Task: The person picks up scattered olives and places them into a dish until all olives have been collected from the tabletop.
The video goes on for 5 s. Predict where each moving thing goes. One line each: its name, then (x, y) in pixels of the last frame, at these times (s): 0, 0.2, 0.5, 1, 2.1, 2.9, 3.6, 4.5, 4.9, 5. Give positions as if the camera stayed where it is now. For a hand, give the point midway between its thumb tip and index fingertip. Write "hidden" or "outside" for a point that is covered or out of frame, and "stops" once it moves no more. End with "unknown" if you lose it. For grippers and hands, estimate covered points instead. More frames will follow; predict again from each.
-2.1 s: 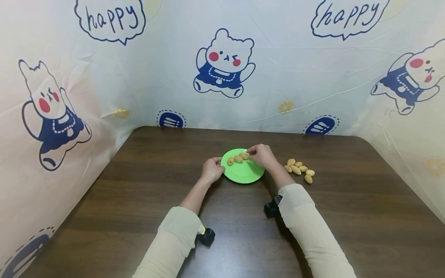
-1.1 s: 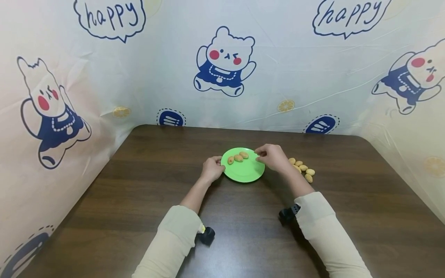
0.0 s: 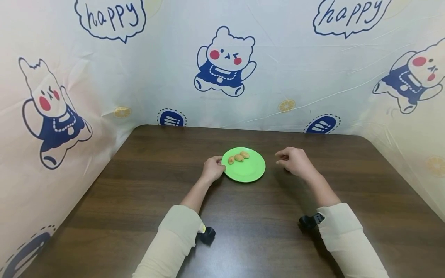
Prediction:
tan olive: (309, 178) (309, 178) (309, 178) (309, 178) (309, 178) (308, 178) (308, 177) (302, 174) (297, 172) (296, 172)
right hand: (271, 159) (275, 160) (280, 161) (290, 165) (301, 175) (303, 178) (303, 177) (297, 174) (292, 172) (290, 171)

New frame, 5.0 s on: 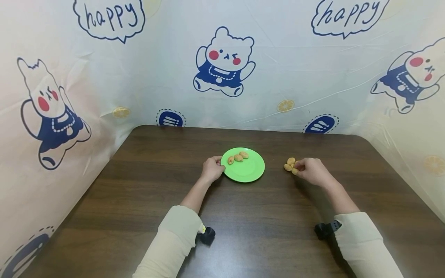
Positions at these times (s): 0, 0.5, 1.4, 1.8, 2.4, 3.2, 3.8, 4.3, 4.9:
tan olive: (295, 171) (288, 170) (276, 167) (270, 167) (262, 167) (250, 165) (242, 163) (235, 163) (234, 166)
right hand: (290, 171) (282, 170) (269, 167) (263, 166) (254, 166) (242, 165) (234, 163) (228, 163) (226, 166)

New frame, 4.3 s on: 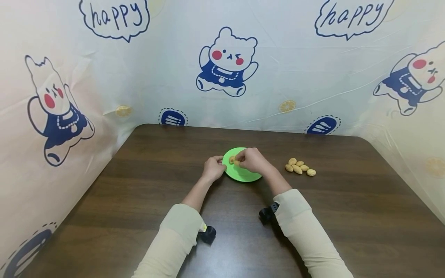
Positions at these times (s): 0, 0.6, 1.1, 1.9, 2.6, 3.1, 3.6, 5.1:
right hand: (230, 162) (227, 165) (226, 165) (227, 165) (232, 166) (238, 167) (241, 165) (266, 166)

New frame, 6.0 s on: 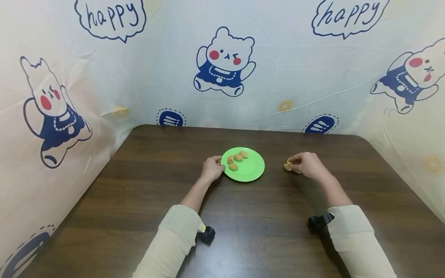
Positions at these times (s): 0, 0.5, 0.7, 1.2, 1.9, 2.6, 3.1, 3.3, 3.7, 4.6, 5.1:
pale yellow olive: (309, 172) (309, 172) (309, 172) (309, 172) (309, 171) (309, 171) (308, 171) (308, 171) (308, 170) (303, 168) (299, 166)
right hand: (285, 165) (295, 165) (299, 165) (304, 167) (304, 171) (303, 172) (303, 172) (303, 172) (303, 171) (299, 169) (294, 167)

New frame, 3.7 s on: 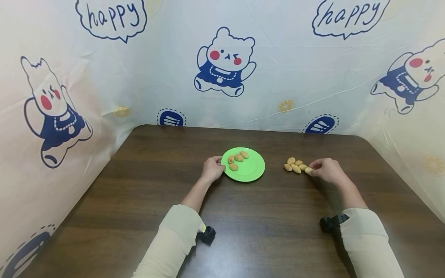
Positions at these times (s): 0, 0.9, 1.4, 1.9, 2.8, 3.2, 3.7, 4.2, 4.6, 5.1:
pale yellow olive: (309, 171) (304, 168) (300, 166) (295, 164) (283, 164) (277, 164) (269, 164) (263, 164) (255, 162) (246, 163)
right hand: (303, 172) (299, 169) (295, 167) (290, 166) (277, 165) (271, 165) (263, 164) (256, 164) (250, 163) (240, 162)

